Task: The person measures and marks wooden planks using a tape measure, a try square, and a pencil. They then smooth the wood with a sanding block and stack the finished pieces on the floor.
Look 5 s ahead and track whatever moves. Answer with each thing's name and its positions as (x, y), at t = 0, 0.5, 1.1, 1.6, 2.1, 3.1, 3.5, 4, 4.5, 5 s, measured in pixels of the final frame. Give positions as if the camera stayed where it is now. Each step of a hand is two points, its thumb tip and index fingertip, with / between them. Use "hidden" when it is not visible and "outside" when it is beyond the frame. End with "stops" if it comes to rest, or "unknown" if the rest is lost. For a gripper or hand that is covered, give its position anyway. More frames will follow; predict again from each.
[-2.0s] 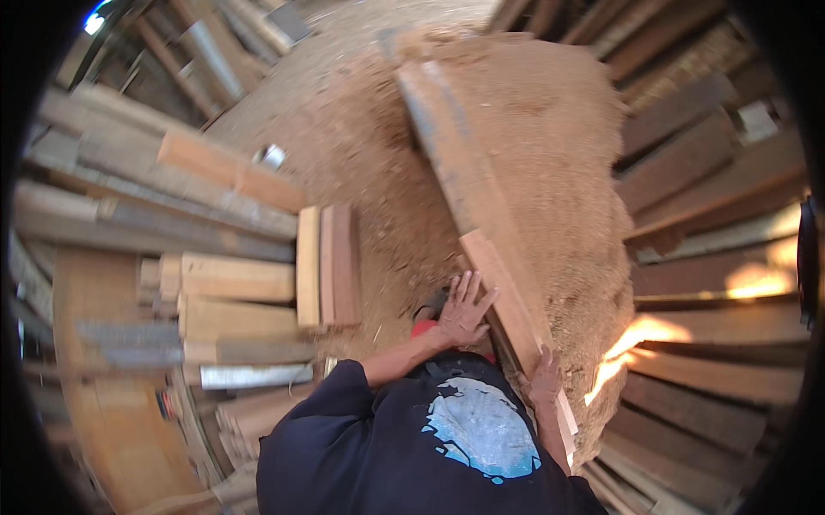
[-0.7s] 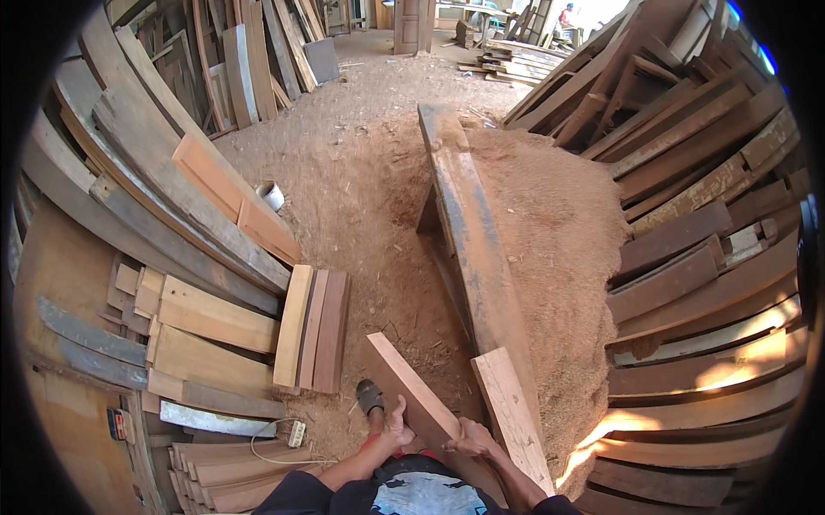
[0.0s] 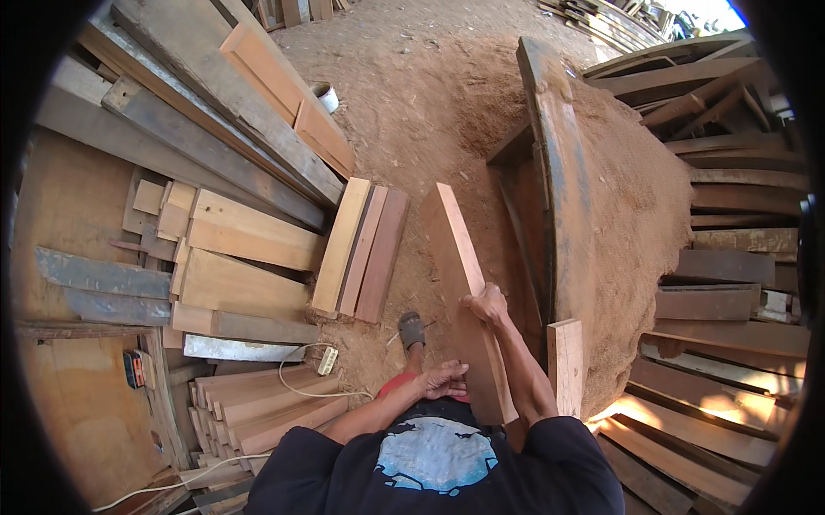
reddish-brown wooden plank: (469, 299) (436, 304) (378, 265) (370, 248) stops
left hand: (464, 365)/(469, 367) (401, 362)/(409, 363) (337, 337)/(315, 331) (388, 378)/(386, 384) (363, 299)/(357, 298) (325, 355)/(327, 359) (312, 350)/(313, 351) (326, 355)/(328, 358) (321, 310)/(318, 310) (321, 299)/(320, 300)
right hand: (465, 302)/(482, 294) (425, 290)/(431, 293) (377, 284)/(393, 288) (471, 320)/(475, 325) (484, 297)/(485, 301) (448, 289)/(451, 294) (450, 318)/(457, 325) (422, 297)/(431, 299) (428, 315)/(437, 309) (415, 323)/(429, 316)

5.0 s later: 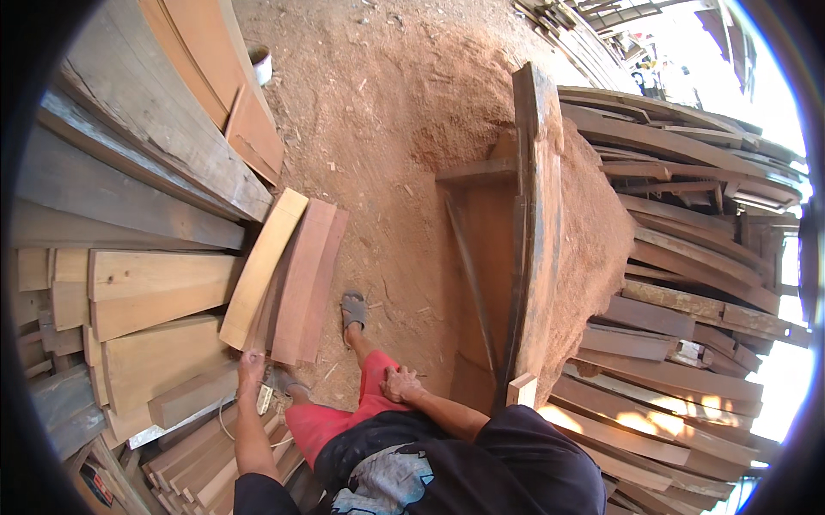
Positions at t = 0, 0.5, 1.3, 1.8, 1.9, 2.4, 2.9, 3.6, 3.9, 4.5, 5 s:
left hand: (261, 352)/(256, 350) (267, 348)/(261, 346) (241, 300)/(225, 302) (253, 300)/(236, 301) (249, 283)/(236, 286) (263, 282)/(251, 289) (327, 284)/(324, 250) (298, 338)/(287, 316) (275, 412)/(289, 419) (231, 390)/(230, 394) (275, 392)/(269, 393)
right hand: (381, 384)/(390, 371) (383, 383)/(393, 367) (398, 372)/(403, 348) (403, 366)/(407, 343) (403, 367)/(408, 344) (401, 367)/(407, 344) (398, 366)/(406, 344) (391, 367)/(400, 348) (379, 371)/(389, 355) (367, 400)/(370, 396) (383, 403)/(383, 399)

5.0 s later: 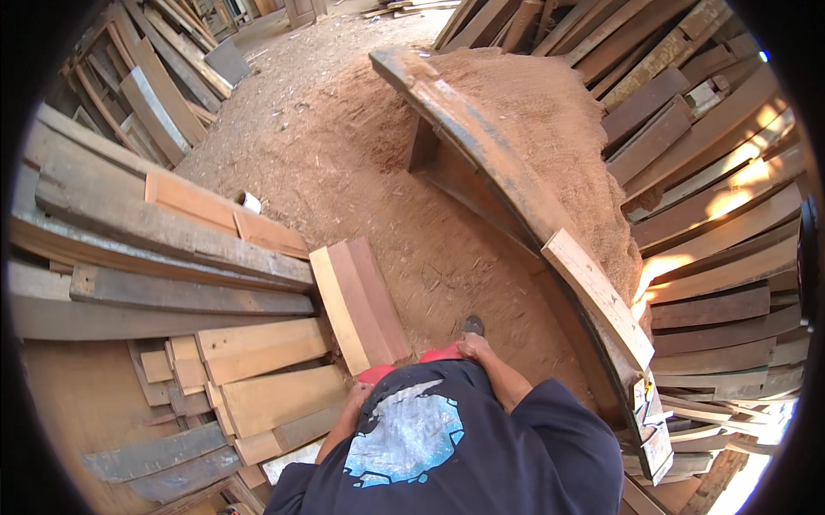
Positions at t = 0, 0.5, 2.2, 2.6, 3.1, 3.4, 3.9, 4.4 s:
pale plank with pencil marks: (601, 296) (601, 296) (601, 296) (601, 296) (610, 309) (610, 310) (601, 298) (604, 277)
left hand: (371, 383)/(370, 388) (420, 324)/(416, 328) (467, 247)/(458, 249) (538, 238)/(532, 214) (562, 291)/(587, 270) (555, 289)/(589, 280) (552, 247)/(575, 253) (575, 232)/(585, 245)
right hand: (459, 345)/(465, 344) (516, 304)/(519, 307) (523, 332)/(528, 333) (561, 335)/(558, 337) (541, 378)/(534, 382) (534, 366)/(528, 368) (531, 343)/(523, 345) (534, 332)/(526, 335)

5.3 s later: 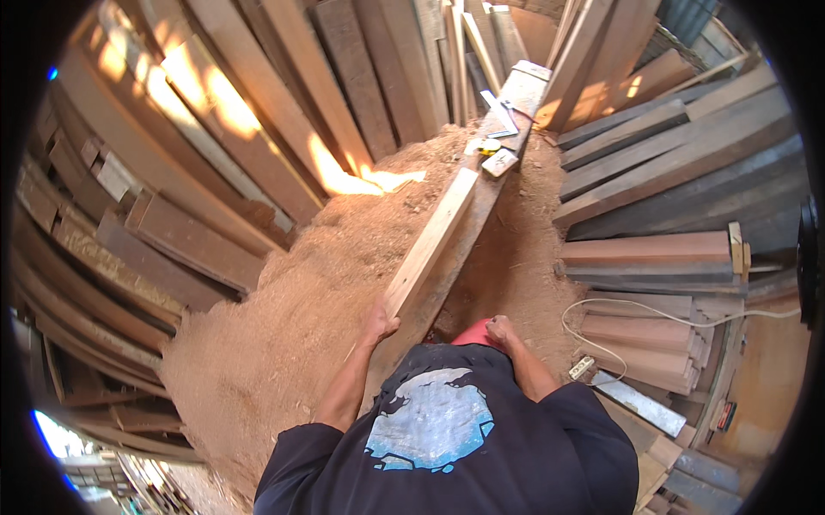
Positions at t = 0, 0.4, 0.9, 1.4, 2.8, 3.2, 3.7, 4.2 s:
pale plank with pencil marks: (427, 251) (426, 244) (444, 238) stops
thick salmon-colored plank: hidden hidden (679, 361) (679, 361) (717, 306) (717, 307) (702, 318) (705, 297)
left hand: (394, 322)/(381, 301) (391, 315)/(373, 292) (512, 341)/(507, 323) unknown
right hand: (486, 323)/(488, 326) (503, 343)/(504, 349) (540, 393)/(538, 398) (553, 385)/(549, 389) (669, 337)/(676, 341) (665, 340)/(675, 346) (650, 353)/(657, 359) (642, 338)/(651, 337)

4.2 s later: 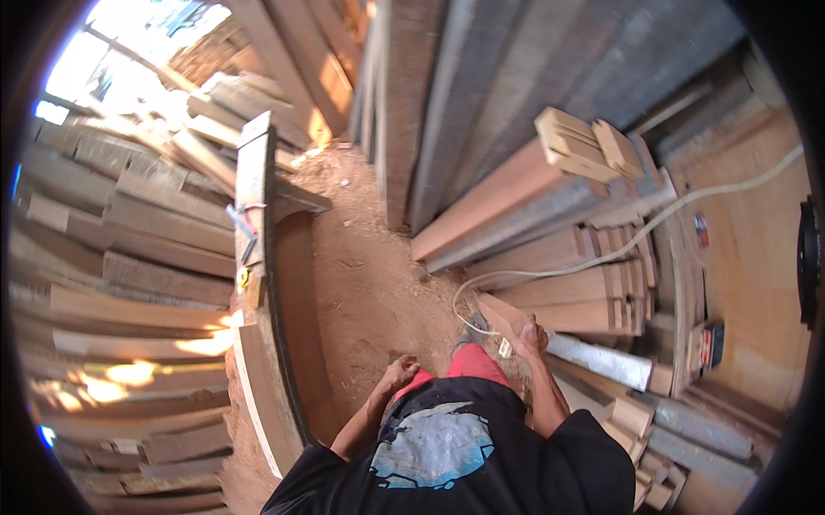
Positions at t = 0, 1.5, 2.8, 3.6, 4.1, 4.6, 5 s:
thick salmon-colored plank: (511, 323) (216, 440) (246, 467) (275, 450) (239, 428) (231, 432) (234, 422)
left hand: (418, 365)/(413, 359) (261, 433)/(248, 402) (251, 483)/(240, 457) (298, 470)/(291, 458) (287, 462)/(279, 450) (264, 464)/(253, 452) (252, 457)/(243, 446)
right hand: (509, 336)/(531, 319) (322, 391)/(309, 360) (364, 343)/(367, 348) (301, 320)/(301, 313) (236, 314)/(235, 312) (221, 320)/(225, 320) (235, 313)/(240, 312)

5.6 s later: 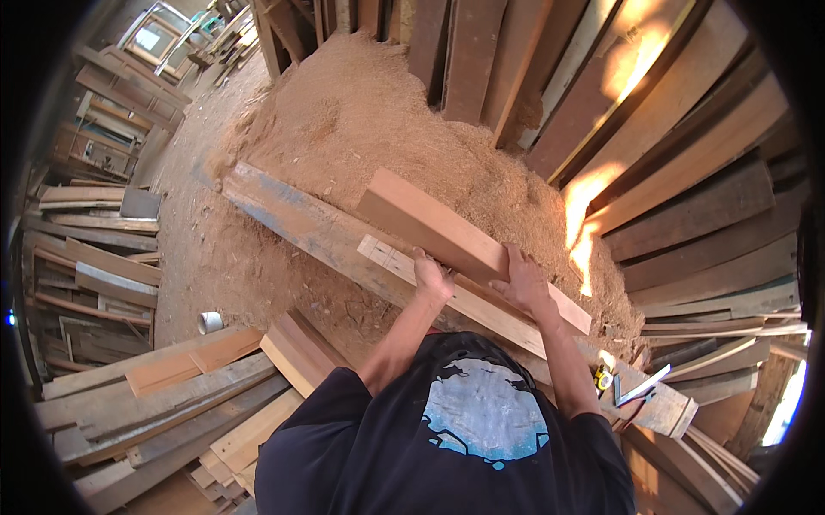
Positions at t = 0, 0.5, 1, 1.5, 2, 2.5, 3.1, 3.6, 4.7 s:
thick salmon-colored plank: (474, 250) (475, 248) (475, 272) (478, 284) stops
left hand: (415, 242)/(439, 233) (390, 237)/(408, 239) (363, 241)/(359, 239) (369, 235)/(365, 236) (361, 232)/(358, 241) (360, 232)/(359, 238) (363, 234)/(364, 239) (420, 257)/(405, 228) (478, 334)/(521, 322)
right hand: (491, 287)/(509, 250) (493, 275)/(499, 246) (471, 293)/(489, 265) (465, 307)/(483, 271) (457, 321)/(476, 273) (458, 322)/(477, 274) (464, 320)/(483, 275) (485, 309)/(501, 281) (601, 360)/(594, 366)

